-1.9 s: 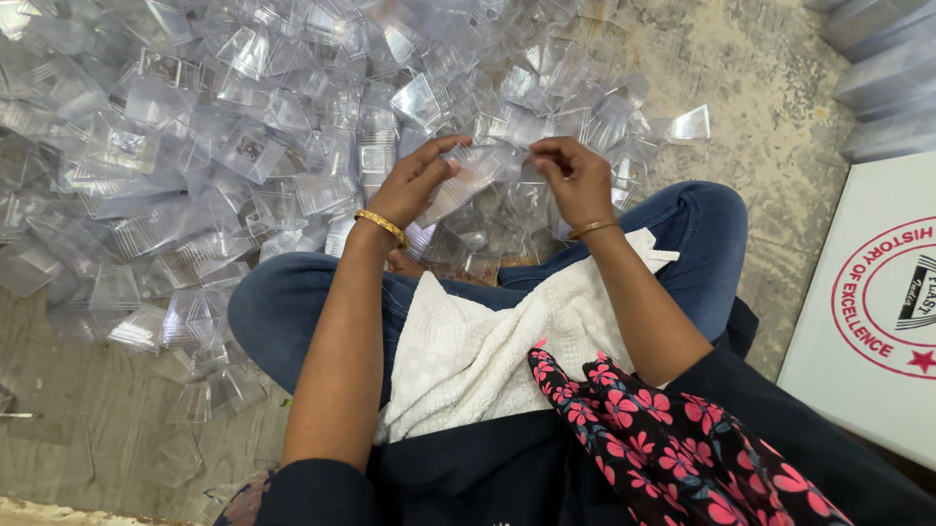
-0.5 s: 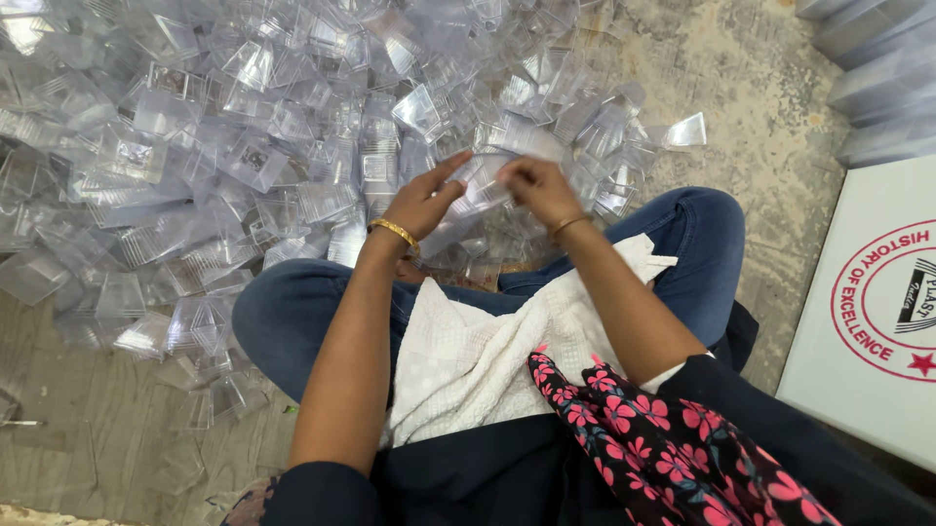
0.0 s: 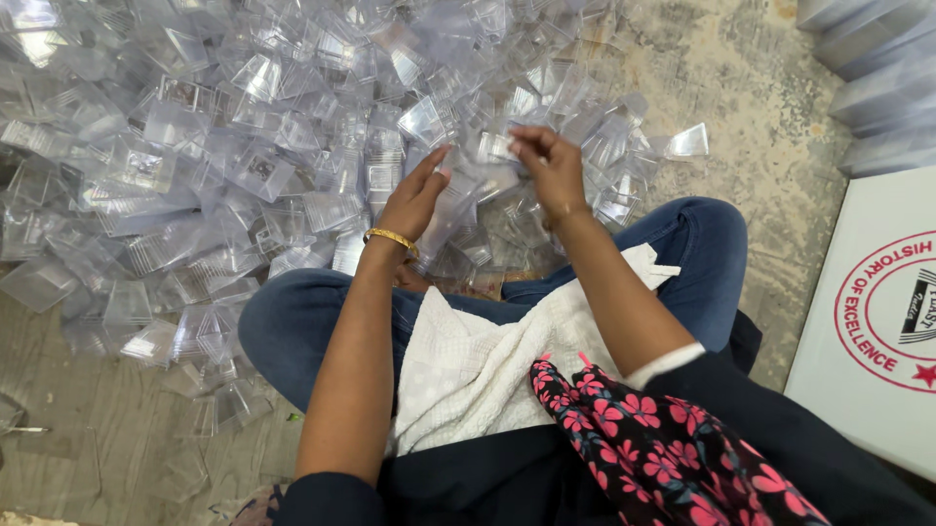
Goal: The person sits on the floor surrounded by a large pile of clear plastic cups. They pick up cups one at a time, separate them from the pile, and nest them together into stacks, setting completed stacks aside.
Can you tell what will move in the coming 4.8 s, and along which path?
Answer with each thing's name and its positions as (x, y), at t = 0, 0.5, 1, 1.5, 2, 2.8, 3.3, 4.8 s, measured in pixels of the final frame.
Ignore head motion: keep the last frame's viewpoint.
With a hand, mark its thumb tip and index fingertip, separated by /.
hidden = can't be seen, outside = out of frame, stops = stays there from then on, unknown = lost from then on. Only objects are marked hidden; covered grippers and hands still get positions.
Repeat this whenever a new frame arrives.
tall stack of clear plastic cups: (450, 207) (445, 216) (456, 219) (459, 203) (444, 192) (435, 186) (457, 196) (598, 295)
clear plastic cup: hidden hidden hidden hidden hidden hidden (485, 186) (690, 166)
left hand: (449, 176)/(451, 148) (449, 168)/(451, 181) (461, 181)/(455, 164) (466, 186)/(457, 163) (452, 166)/(452, 160) (431, 143)/(434, 134) (460, 163)/(461, 141) (634, 291)/(651, 242)
right hand: (508, 145)/(504, 130) (551, 86)/(606, 28) (527, 148)/(532, 134) (494, 178)/(487, 172) (533, 242)/(542, 230) (468, 92)/(482, 78) (480, 222)/(478, 160) (698, 214)/(721, 133)

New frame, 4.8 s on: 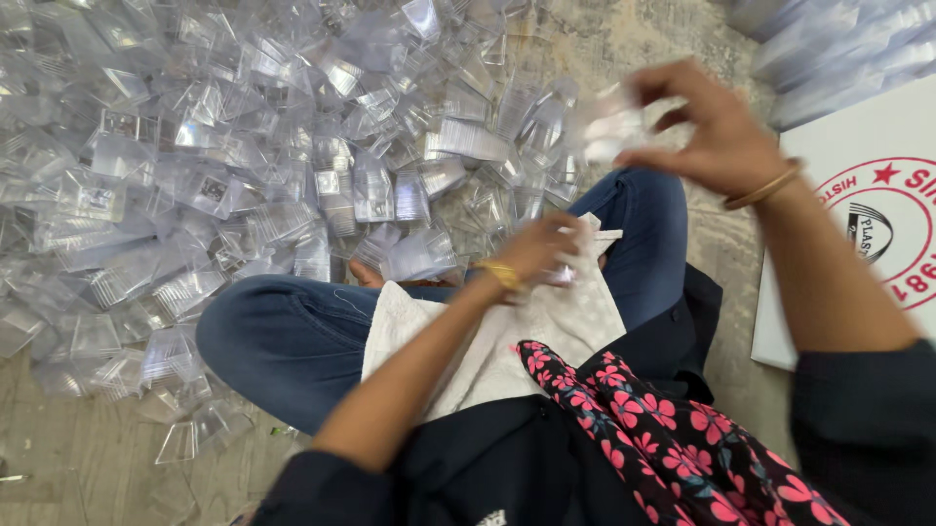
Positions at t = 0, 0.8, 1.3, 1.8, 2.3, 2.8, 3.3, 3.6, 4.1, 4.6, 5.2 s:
tall stack of clear plastic cups: (556, 266) (440, 236) (427, 221) (369, 208) (425, 209) (406, 202) (403, 204) (405, 198) (386, 187) (404, 187) (367, 162)
clear plastic cup: hidden (616, 111) (474, 150) hidden hidden hidden hidden hidden hidden hidden hidden
short stack of clear cups: (421, 254) hidden hidden (401, 232) hidden hidden hidden hidden hidden hidden hidden
clear plastic cup: hidden hidden hidden hidden hidden hidden (460, 66) (434, 69) (385, 114) hidden hidden
left hand: (588, 256)/(598, 208) (438, 202)/(450, 187) (430, 191)/(415, 162) (365, 165)/(361, 172) (435, 193)/(438, 161) (398, 159)/(404, 149) (386, 154)/(392, 164) (389, 154)/(388, 156) (352, 137)/(379, 129) (376, 137)/(392, 118) (307, 134)/(327, 101)
right hand: (627, 168)/(633, 90) (599, 100)/(618, 75) (501, 163)/(494, 150) (396, 257)/(416, 204) (451, 189)/(445, 168) (450, 75)/(453, 45) (432, 85)/(426, 68) (438, 82)/(438, 57) (396, 104)/(375, 91) (446, 108)/(429, 121) (405, 245)/(403, 166)

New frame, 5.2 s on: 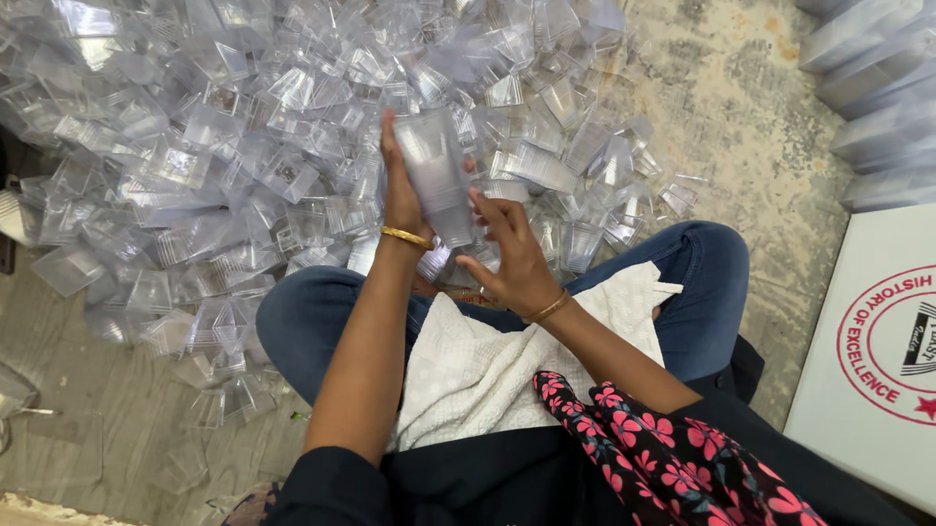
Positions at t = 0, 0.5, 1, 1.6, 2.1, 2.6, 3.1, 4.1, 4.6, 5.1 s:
tall stack of clear plastic cups: (436, 175) (473, 212) (756, 205) (824, 78) stops
left hand: (387, 141)/(409, 111) (439, 148)/(490, 154) (398, 148)/(452, 155) (159, 283)/(190, 257) (166, 267)/(157, 284) (240, 219)/(204, 206) (304, 181)/(275, 171) (328, 388)/(307, 335) (349, 287)/(340, 244) (359, 268)/(369, 213)
right hand: (459, 263)/(474, 189) (474, 292)/(475, 197) (810, 191)/(774, 190) (731, 126)/(728, 127) (736, 151)/(741, 143) (737, 142)/(742, 135) (737, 138)/(743, 130) (724, 150)/(733, 137) (723, 150)/(734, 137) (716, 153)/(729, 140)

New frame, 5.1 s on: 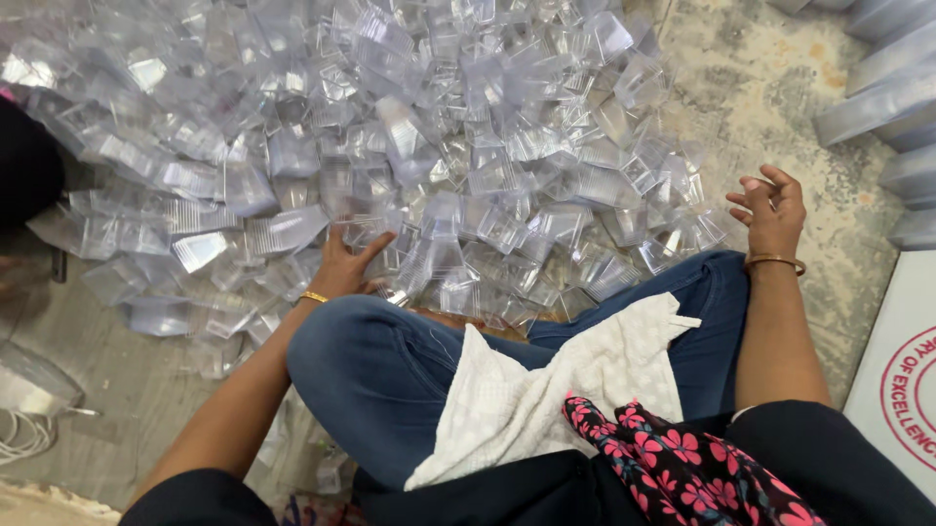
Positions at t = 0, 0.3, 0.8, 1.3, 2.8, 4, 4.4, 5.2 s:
stack of clear plastic cups: hidden hidden hidden hidden (501, 222) (513, 236) (535, 241) (510, 227)
left hand: (382, 286)/(393, 233) (410, 209)/(434, 161) (278, 300)/(235, 269) (349, 312)/(314, 286) (498, 199)/(503, 186) (501, 204)/(520, 204) (507, 218)/(510, 202) (508, 254)/(496, 193)
right hand: (751, 183)/(765, 169) (749, 185)/(761, 172) (751, 182)/(756, 171) (761, 181)/(765, 169) (581, 239)/(588, 231) (578, 215)/(575, 191) (541, 270)/(560, 210) (565, 285)/(597, 209)

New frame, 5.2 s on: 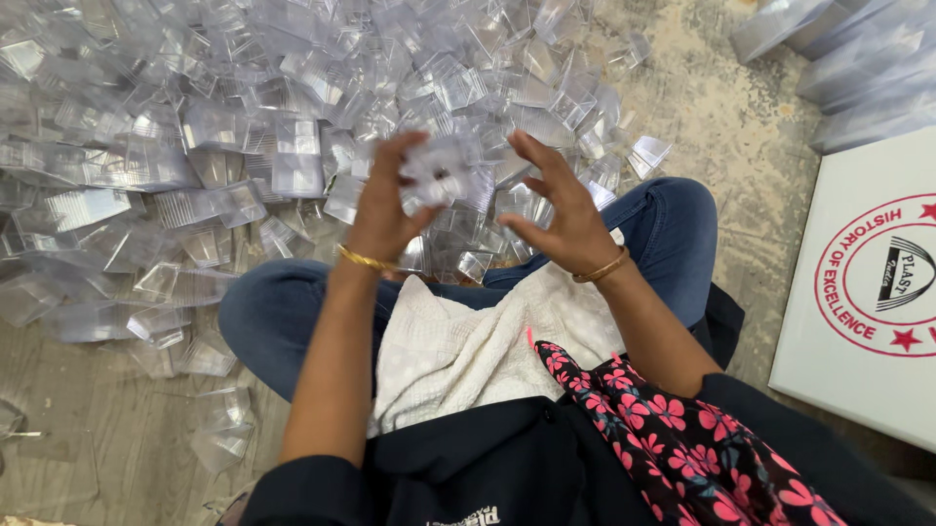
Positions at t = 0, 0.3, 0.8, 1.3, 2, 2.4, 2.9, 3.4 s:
stack of clear plastic cups: (443, 172) (465, 193) (473, 188) (467, 187) (478, 202) (484, 201) (480, 204) (481, 210)
left hand: (447, 202)/(422, 138) (469, 230)/(466, 157) (470, 228)/(467, 160) (473, 219)/(460, 141) (482, 239)/(482, 168) (482, 238)/(478, 160) (477, 237)/(484, 175) (481, 242)/(485, 183)
right hand: (504, 221)/(521, 138) (485, 228)/(477, 154) (501, 223)/(501, 154) (535, 183)/(536, 142) (493, 240)/(498, 172) (508, 236)/(512, 171) (504, 228)/(510, 178) (504, 230)/(515, 190)

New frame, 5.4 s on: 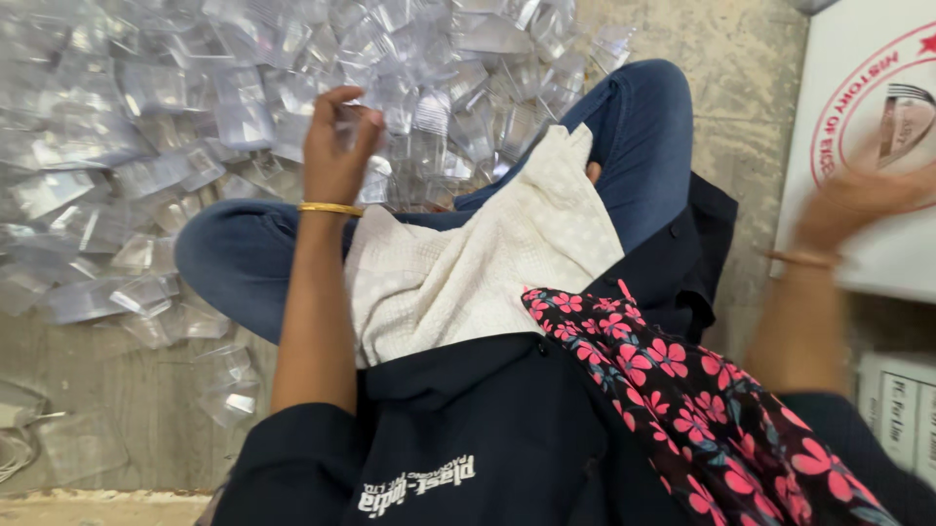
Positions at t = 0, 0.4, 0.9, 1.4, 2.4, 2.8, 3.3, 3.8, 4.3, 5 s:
stack of clear plastic cups: (355, 142) (347, 126) (362, 142) (379, 134) (392, 168) (392, 158) (385, 161) (402, 169) (389, 136) (390, 158)
clear plastic cup: (610, 44) (610, 44) (610, 44) (610, 44) (610, 44) (610, 44) (610, 44) (610, 44) (614, 55) (566, 27)
short stack of clear cups: hidden hidden (436, 106) (463, 106) (429, 109) (432, 108) (436, 112) (446, 132) hidden hidden
left hand: (377, 114)/(357, 90) (367, 105)/(340, 86) (349, 97)/(353, 99) (356, 94)/(378, 107) (391, 118)/(407, 128) (387, 102)/(406, 128) (377, 108)/(394, 129) (414, 131)/(423, 148) (367, 91)/(391, 90) (376, 102)/(387, 122)

